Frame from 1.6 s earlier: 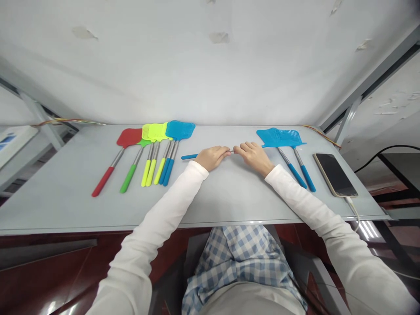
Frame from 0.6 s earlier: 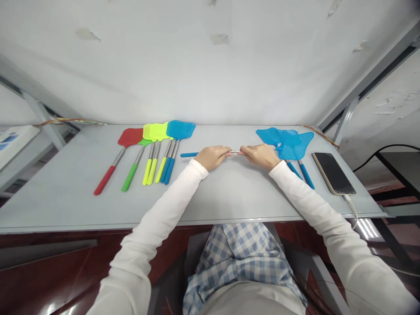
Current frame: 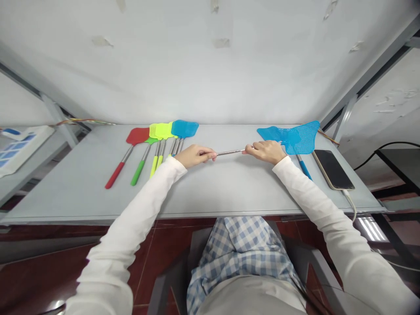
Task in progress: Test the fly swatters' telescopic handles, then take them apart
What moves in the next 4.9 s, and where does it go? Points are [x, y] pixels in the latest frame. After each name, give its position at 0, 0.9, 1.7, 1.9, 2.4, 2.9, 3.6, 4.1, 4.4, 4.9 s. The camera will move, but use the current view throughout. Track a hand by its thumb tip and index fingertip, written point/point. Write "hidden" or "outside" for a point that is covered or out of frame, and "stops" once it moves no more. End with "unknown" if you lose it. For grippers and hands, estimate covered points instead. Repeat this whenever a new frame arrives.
blue telescopic fly swatter: [240, 151] [236, 151] [232, 148] [227, 145] [227, 142] [230, 145] [234, 151] stops
left hand: [218, 156]/[214, 162] [221, 156]/[212, 157] [194, 156]/[186, 158] [179, 156]/[171, 157] [170, 153]/[164, 156] [190, 153]/[187, 150] [205, 155]/[201, 153] unknown
right hand: [243, 153]/[250, 150] [244, 152]/[252, 152] [259, 146]/[266, 146] [268, 141]/[272, 141] [279, 136]/[280, 135] [273, 143]/[266, 143] [265, 149]/[260, 150] [225, 151]/[227, 154] [251, 151]/[252, 143] [263, 145]/[258, 148]

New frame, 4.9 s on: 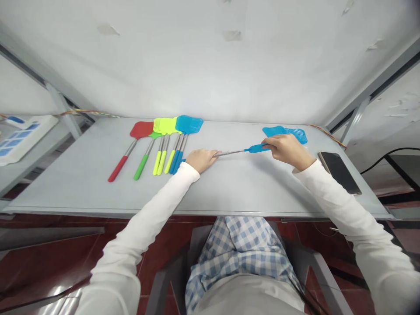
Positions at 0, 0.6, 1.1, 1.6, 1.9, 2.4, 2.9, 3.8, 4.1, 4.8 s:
blue telescopic fly swatter: [238, 151] [234, 152] [246, 144] [264, 146] [268, 148] [281, 152] stops
blue telescopic fly swatter: [184, 142] [184, 142] [184, 142] [184, 142] [190, 143] [216, 146] [243, 145] [242, 141] [240, 147] [238, 147]
left hand: [217, 157]/[215, 154] [222, 156]/[220, 157] [245, 158]/[240, 161] [194, 153]/[187, 145] [188, 152]/[185, 147] [208, 154]/[208, 148] [236, 149]/[232, 145] [226, 145]/[222, 144] [232, 150]/[228, 150] [228, 148]/[224, 151]
right hand: [270, 144]/[264, 148] [264, 147]/[255, 149] [246, 143]/[246, 147] [260, 145]/[264, 150] [266, 146]/[272, 145] [275, 146]/[279, 142] [245, 146]/[243, 145] [255, 142]/[255, 142] [249, 148]/[251, 148] [250, 149]/[253, 148]

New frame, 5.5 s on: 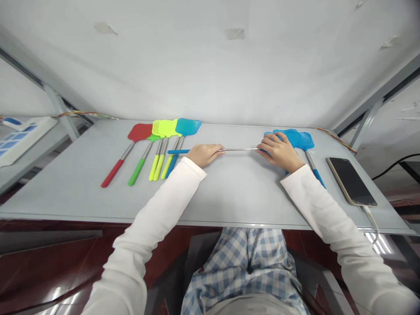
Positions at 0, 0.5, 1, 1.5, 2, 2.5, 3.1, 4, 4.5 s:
blue telescopic fly swatter: [240, 150] [241, 148] [242, 145] [249, 156] [255, 146] [253, 143] [232, 136] [240, 145] [248, 153]
left hand: [223, 152]/[222, 151] [224, 151]/[222, 151] [223, 149]/[220, 151] [232, 157]/[229, 156] [226, 150]/[222, 156] [221, 150]/[219, 148] [203, 137]/[198, 136] [211, 145]/[201, 146] [232, 153]/[225, 154]
right hand: [258, 151]/[258, 149] [261, 146]/[258, 146] [265, 144]/[262, 142] [246, 157]/[247, 156] [263, 143]/[257, 146] [270, 141]/[267, 143] [274, 139]/[273, 137] [275, 145]/[276, 149] [260, 149]/[260, 153]

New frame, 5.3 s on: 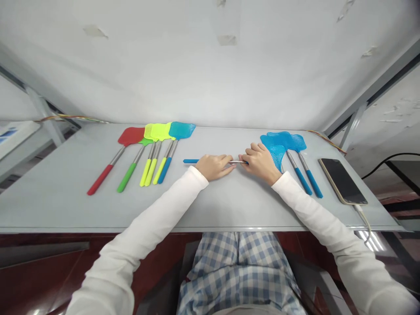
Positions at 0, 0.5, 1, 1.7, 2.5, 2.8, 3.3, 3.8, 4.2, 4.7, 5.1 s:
blue telescopic fly swatter: [239, 162] [236, 157] [238, 158] [237, 155] [241, 151] [252, 149] [247, 141] [240, 145] [240, 148] [234, 146] [238, 152]
left hand: [234, 166]/[229, 163] [227, 160]/[224, 159] [232, 161]/[231, 160] [231, 159]/[227, 160] [220, 154]/[214, 153] [226, 154]/[215, 156] [195, 146]/[181, 151] [198, 147]/[191, 153] [196, 152]/[189, 156] [188, 149]/[180, 153] [200, 151]/[196, 151]
right hand: [239, 159]/[243, 162] [244, 159]/[241, 156] [247, 156]/[242, 157] [249, 155]/[243, 155] [248, 152]/[249, 153] [250, 150]/[251, 152] [272, 139]/[271, 145] [265, 146]/[265, 147] [265, 148]/[265, 150] [270, 147]/[269, 150] [260, 153]/[259, 154]

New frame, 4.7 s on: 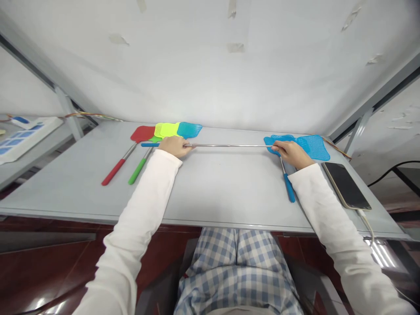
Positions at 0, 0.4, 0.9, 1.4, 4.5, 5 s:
blue telescopic fly swatter: [238, 146] [241, 153] [243, 160] [239, 154] [269, 160] [269, 159]
left hand: [194, 147]/[186, 150] [205, 150]/[201, 150] [231, 158]/[225, 159] [214, 152]/[207, 155] unknown
right hand: [272, 148]/[272, 152] [263, 154]/[262, 155] [241, 163]/[242, 161] [260, 153]/[264, 155] [268, 157]/[271, 154] [269, 157]/[272, 153]

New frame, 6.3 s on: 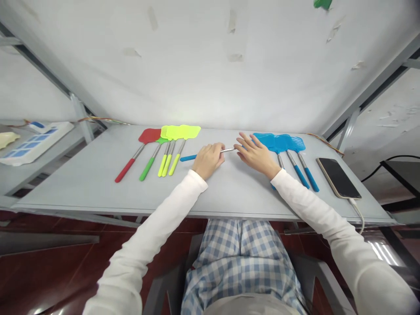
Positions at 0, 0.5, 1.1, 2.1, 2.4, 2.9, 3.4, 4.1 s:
blue telescopic fly swatter: [231, 150] [241, 150] [239, 151] [247, 143] [242, 144] [245, 153] [247, 149] [235, 144]
left hand: [220, 155]/[222, 151] [241, 152]/[238, 151] [238, 154]/[233, 157] [231, 148]/[230, 147] [225, 149]/[222, 148] [233, 154]/[227, 155] [224, 148]/[220, 151] [193, 142]/[189, 147]
right hand: [241, 154]/[233, 148] [246, 150]/[244, 149] [245, 151]/[240, 151] [257, 142]/[254, 143] [256, 143]/[254, 144] [242, 154]/[243, 154] [250, 150]/[248, 151] [261, 145]/[259, 148]

